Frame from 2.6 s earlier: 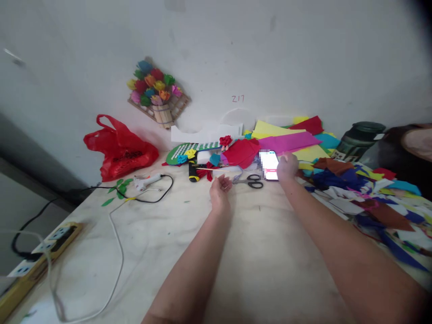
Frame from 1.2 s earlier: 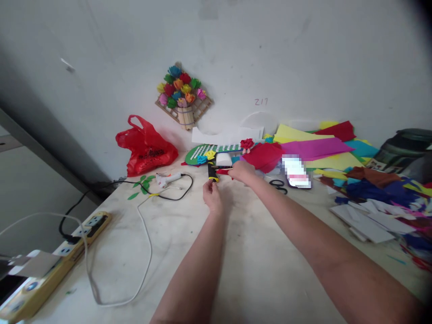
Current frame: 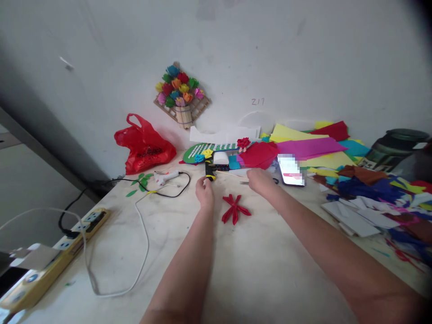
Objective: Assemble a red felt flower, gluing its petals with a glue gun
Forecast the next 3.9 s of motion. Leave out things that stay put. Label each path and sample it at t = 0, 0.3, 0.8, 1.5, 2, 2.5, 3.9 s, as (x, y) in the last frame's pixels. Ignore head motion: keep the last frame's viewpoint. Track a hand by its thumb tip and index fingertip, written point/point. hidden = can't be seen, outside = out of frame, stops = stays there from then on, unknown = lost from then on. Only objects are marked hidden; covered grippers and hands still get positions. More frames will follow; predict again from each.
red felt flower with long petals: (235, 208) (235, 208) (235, 208) (240, 211) (238, 199) (240, 197) (242, 194)
thin wooden stick: (233, 176) (245, 194) (234, 192) (239, 194) hidden hidden hidden
left hand: (207, 179)/(206, 177) (215, 177)/(213, 173) (229, 184)/(227, 184) (235, 200)/(236, 193) (236, 186)/(232, 179) (238, 183)/(232, 177) (239, 187)/(235, 191)
right hand: (252, 181)/(248, 179) (273, 199)/(268, 200) (250, 198)/(246, 198) (248, 197)/(244, 195) (245, 188)/(243, 192) (243, 196)/(241, 193) (245, 192)/(245, 191)

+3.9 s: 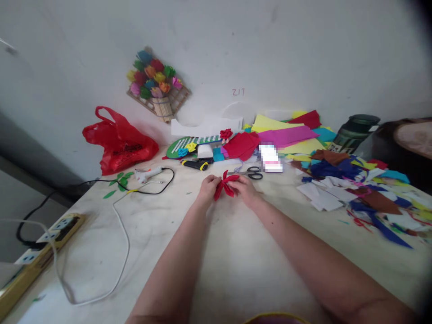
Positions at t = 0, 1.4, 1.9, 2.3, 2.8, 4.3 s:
left hand: (222, 178)/(219, 182) (227, 193)/(231, 178) (229, 190)/(227, 183) (228, 189)/(226, 185) (227, 187)/(228, 182) (225, 180)/(220, 179)

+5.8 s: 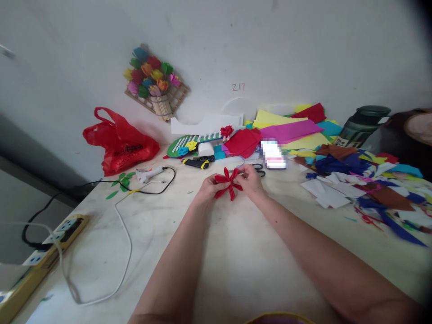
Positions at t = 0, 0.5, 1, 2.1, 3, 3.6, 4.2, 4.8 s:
right hand: (235, 176)/(237, 172) (236, 174)/(237, 177) (235, 172)/(237, 176) (231, 174)/(233, 180) stops

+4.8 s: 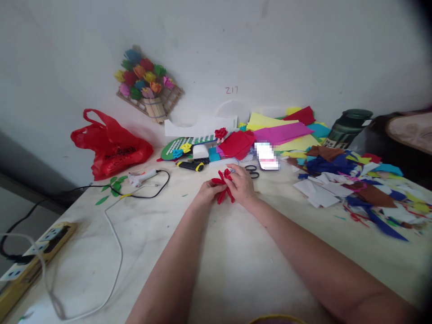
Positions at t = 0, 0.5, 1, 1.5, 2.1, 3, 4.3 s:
left hand: (229, 186)/(225, 186) (226, 183)/(223, 186) (225, 183)/(223, 186) (226, 185)/(224, 187) (225, 185)/(223, 186) (225, 184)/(224, 185) (223, 179)/(221, 179)

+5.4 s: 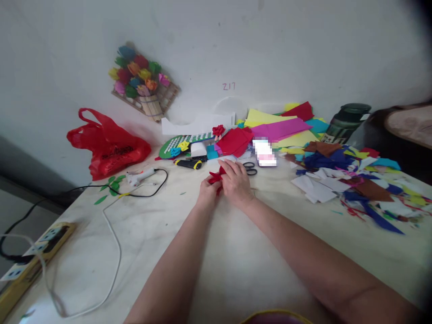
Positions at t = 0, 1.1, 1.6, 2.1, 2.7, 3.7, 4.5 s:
left hand: (224, 183)/(223, 179) (213, 177)/(215, 176) (213, 177)/(216, 173) (224, 182)/(223, 174) (218, 173)/(221, 172) (221, 178)/(219, 177) (220, 176)/(218, 177)
right hand: (222, 176)/(218, 178) (236, 165)/(233, 163) (229, 168)/(231, 171) (230, 169)/(231, 173) (231, 171)/(231, 175) (232, 168)/(231, 171) (233, 171)/(229, 168)

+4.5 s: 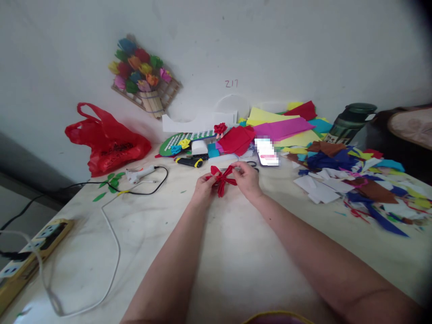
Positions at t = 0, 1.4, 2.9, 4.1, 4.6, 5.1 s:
right hand: (234, 170)/(230, 167) (226, 173)/(225, 175) (227, 176)/(224, 177) (230, 175)/(228, 175) stops

